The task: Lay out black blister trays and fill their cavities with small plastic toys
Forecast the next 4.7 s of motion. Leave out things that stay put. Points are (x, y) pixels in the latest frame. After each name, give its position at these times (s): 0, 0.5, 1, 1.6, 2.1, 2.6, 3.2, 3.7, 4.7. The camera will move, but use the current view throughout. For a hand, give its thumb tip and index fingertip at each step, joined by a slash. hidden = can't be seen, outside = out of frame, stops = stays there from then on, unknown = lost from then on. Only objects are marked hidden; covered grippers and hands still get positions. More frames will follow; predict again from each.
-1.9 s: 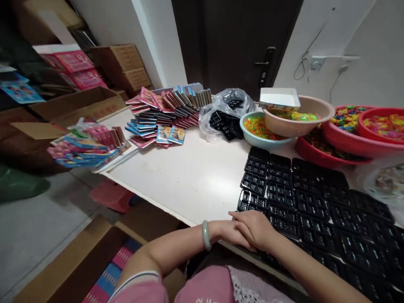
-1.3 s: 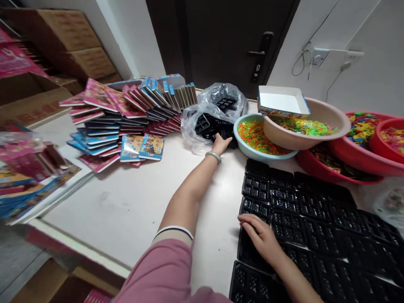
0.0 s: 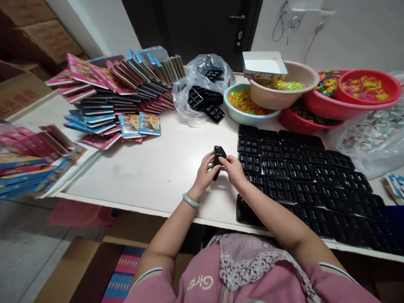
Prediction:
black blister tray: (219, 160) (224, 137) (229, 131) stops
black blister tray: (218, 160) (201, 160) (222, 167) (224, 159) (224, 145) stops
black blister tray: (218, 160) (206, 155) (225, 163) (225, 158) (217, 159) (226, 164) stops
black blister tray: (217, 161) (206, 156) (218, 157) (191, 168) (191, 168) (189, 168) (181, 170) (211, 174) (223, 182)
black blister tray: (217, 161) (206, 156) (218, 157) (191, 168) (191, 168) (189, 169) (181, 171) (209, 178) (222, 208)
left hand: (220, 167)/(218, 157) (206, 162)/(202, 153) (219, 162)/(217, 157) (224, 162)/(224, 160) (219, 171)/(217, 168) (194, 178)/(195, 171) (189, 177)/(190, 173) (214, 188)/(212, 183) (221, 220)/(223, 217)
right hand: (219, 158)/(222, 162) (229, 141)/(232, 145) (229, 156)/(232, 163) (226, 158)/(230, 163) (224, 166)/(225, 167) (234, 167)/(237, 173) (207, 185)/(208, 184) (213, 175)/(219, 182) (235, 176)/(230, 173)

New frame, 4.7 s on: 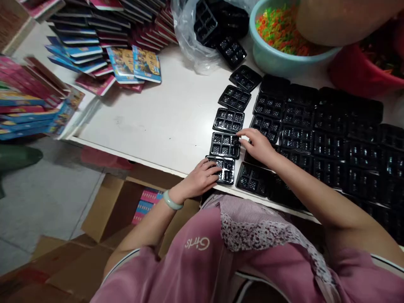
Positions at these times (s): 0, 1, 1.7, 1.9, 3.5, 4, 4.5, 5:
black blister tray: (232, 51) (232, 51) (232, 51) (230, 46) (235, 43) (235, 43) (228, 37) (198, 69)
black blister tray: hidden hidden hidden hidden hidden hidden (228, 37) (197, 71)
black blister tray: hidden hidden hidden hidden hidden hidden (228, 40) (198, 78)
black blister tray: hidden hidden hidden hidden hidden hidden (228, 38) (198, 76)
black blister tray: hidden hidden hidden hidden hidden hidden (228, 38) (198, 76)
black blister tray: hidden hidden hidden hidden hidden hidden (228, 38) (198, 76)
black blister tray: hidden hidden hidden hidden hidden hidden (228, 38) (198, 76)
black blister tray: hidden hidden hidden hidden hidden hidden (228, 38) (198, 76)
black blister tray: hidden hidden hidden hidden hidden hidden (228, 38) (198, 76)
black blister tray: hidden hidden hidden hidden hidden hidden (228, 38) (198, 76)
left hand: (217, 181)/(220, 179) (222, 92)/(220, 84) (201, 41)/(206, 38) (194, 39)/(198, 43) (193, 44)/(197, 48) (195, 57)/(197, 57) (207, 69)/(208, 66) (201, 86)/(197, 73)
right hand: (240, 140)/(234, 136) (247, 112)/(242, 109) (229, 67)/(225, 64) (215, 58)/(209, 46) unknown

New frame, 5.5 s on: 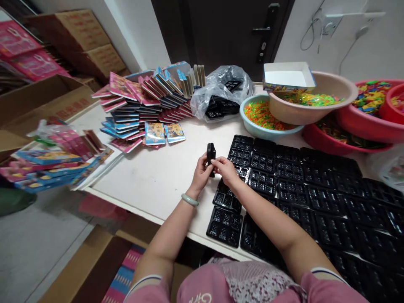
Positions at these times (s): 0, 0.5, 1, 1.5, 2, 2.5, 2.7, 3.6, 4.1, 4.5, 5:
black blister tray: (211, 157) (225, 129) stops
black blister tray: (211, 157) (191, 161) (210, 156) (210, 140) (210, 140) (210, 140) (210, 140) (223, 138) stops
black blister tray: (211, 157) (191, 162) (208, 159) (201, 160) (206, 161) (208, 159) (208, 159) (214, 150) stops
black blister tray: (211, 157) (191, 161) (208, 159) (201, 159) (202, 164) (190, 169) (197, 166) (198, 152) (205, 167) (200, 172) (200, 172)
black blister tray: (211, 157) (191, 162) (208, 160) (201, 160) (202, 164) (190, 169) (197, 167) (198, 153) (204, 170) (182, 185) (194, 189)
black blister tray: (211, 157) (191, 162) (208, 160) (201, 160) (202, 164) (190, 169) (197, 167) (198, 153) (204, 170) (182, 185) (191, 194)
black blister tray: (211, 157) (191, 161) (208, 159) (201, 160) (202, 164) (190, 169) (197, 166) (198, 152) (204, 170) (181, 186) (190, 195)
black blister tray: (211, 157) (191, 161) (208, 159) (201, 160) (202, 164) (190, 169) (197, 166) (198, 152) (204, 170) (181, 186) (190, 195)
black blister tray: (211, 157) (191, 161) (208, 159) (201, 160) (202, 164) (190, 169) (197, 166) (198, 152) (204, 170) (181, 186) (190, 195)
black blister tray: (211, 157) (191, 161) (208, 159) (201, 160) (202, 164) (190, 169) (197, 166) (198, 152) (204, 170) (181, 186) (190, 195)
left hand: (213, 163)/(210, 156) (195, 163)/(191, 157) (209, 161)/(206, 157) (204, 168)/(202, 162) (201, 167)/(199, 163) (193, 168)/(190, 164) (198, 162)/(195, 161) (199, 150)/(196, 149) (209, 176)/(207, 169) (187, 192)/(183, 187) (195, 203)/(193, 197)
right hand: (210, 160)/(215, 163) (214, 143)/(216, 145) (210, 154)/(214, 158) (206, 159)/(208, 162) (209, 158)/(214, 163) (214, 153)/(210, 149) (218, 146)/(215, 144) (222, 145)/(219, 143) (207, 170)/(209, 171) (207, 184)/(211, 186) (192, 194)/(200, 196)

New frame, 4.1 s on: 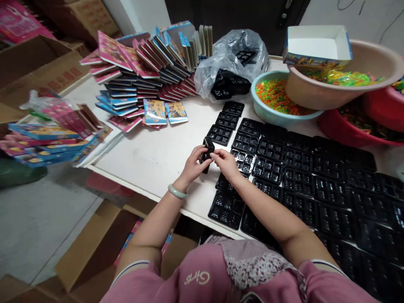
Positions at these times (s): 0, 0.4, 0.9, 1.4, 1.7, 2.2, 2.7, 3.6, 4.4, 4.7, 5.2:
black blister tray: (206, 154) (183, 169) (195, 173) (204, 174) stops
black blister tray: (206, 154) (182, 169) (192, 178) (185, 189) (196, 196) stops
black blister tray: (206, 154) (182, 169) (191, 179) (184, 190) (188, 200) (161, 181) (173, 174) (180, 143) (202, 123) stops
black blister tray: (206, 154) (183, 168) (193, 177) (186, 188) (190, 197) (163, 180) (174, 174) (180, 144) (202, 125) stops
black blister tray: (206, 154) (183, 168) (194, 176) (187, 187) (191, 196) (164, 179) (175, 173) (180, 145) (202, 125) stops
black blister tray: (206, 154) (183, 168) (193, 177) (186, 188) (190, 197) (163, 180) (174, 173) (180, 144) (202, 124) stops
left hand: (211, 161)/(210, 153) (188, 175)/(184, 170) (197, 187)/(194, 181) (187, 204)/(185, 196) (186, 198)/(183, 193) (160, 188)/(154, 183) (170, 181)/(165, 174) (181, 148)/(175, 142) (203, 124)/(199, 120) (205, 124)/(202, 120) (207, 130)/(205, 125)
right hand: (210, 154)/(212, 156) (209, 169)/(213, 171) (194, 179)/(201, 181) (196, 201)/(201, 198) (198, 200)/(209, 202) (200, 219)/(196, 217) (215, 163)/(212, 161) (228, 131)/(229, 126) (234, 116)/(238, 113) (231, 116)/(231, 113) (204, 122)/(207, 124)

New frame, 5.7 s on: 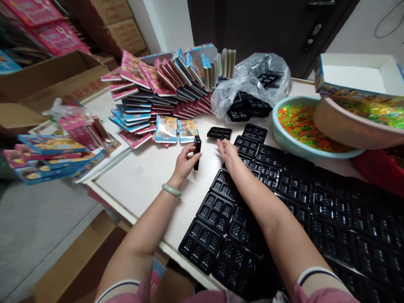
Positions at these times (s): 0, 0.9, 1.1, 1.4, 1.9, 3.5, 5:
black blister tray: (197, 151) (219, 148) stops
black blister tray: (197, 151) (201, 166) (204, 167) (201, 168) (205, 166) stops
black blister tray: (197, 151) (200, 168) (202, 171) (174, 167) (191, 191) (198, 185) (198, 185)
blue cartoon booklet: (166, 129) (166, 129) (166, 129) (166, 129) (166, 129) (166, 129) (103, 116)
left hand: (200, 154)/(196, 151) (203, 173)/(202, 167) (204, 172)/(202, 167) (175, 170)/(174, 166) (197, 198)/(197, 189) (189, 141)/(188, 140) (99, 125)/(83, 120)
right hand: (223, 141)/(224, 141) (204, 166)/(208, 165) (204, 165)/(211, 170) (212, 170)/(215, 173) (193, 191)/(199, 193) unknown

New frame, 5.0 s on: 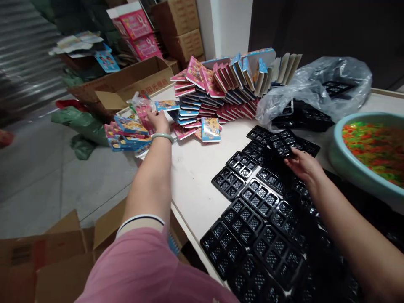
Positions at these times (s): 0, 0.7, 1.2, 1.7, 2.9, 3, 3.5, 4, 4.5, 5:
black blister tray: (282, 145) (250, 196) (208, 217) (198, 220) (203, 213) (204, 213) (203, 215) (210, 203) (203, 214) (203, 214)
stack of black blister trays: (282, 145) (247, 188) (208, 204) (171, 205) (187, 186) (192, 189) (194, 188) (197, 185) (192, 192) (192, 207)
left hand: (162, 112)/(154, 106) (243, 200)/(252, 188) (212, 219)/(213, 208) (172, 213)/(167, 207) (189, 193)/(184, 187) (193, 198)/(190, 191) (194, 197)/(191, 190) (198, 191)/(195, 184) (194, 204)/(192, 196) (195, 221)/(194, 214)
right hand: (290, 149)/(294, 149) (254, 187)/(246, 180) (209, 216)/(214, 218) (206, 225)/(212, 231) (212, 226)/(210, 221) (212, 231)/(209, 224) (211, 229)/(206, 224) (210, 221)/(207, 212) (201, 218)/(198, 214) (194, 225)/(204, 220)

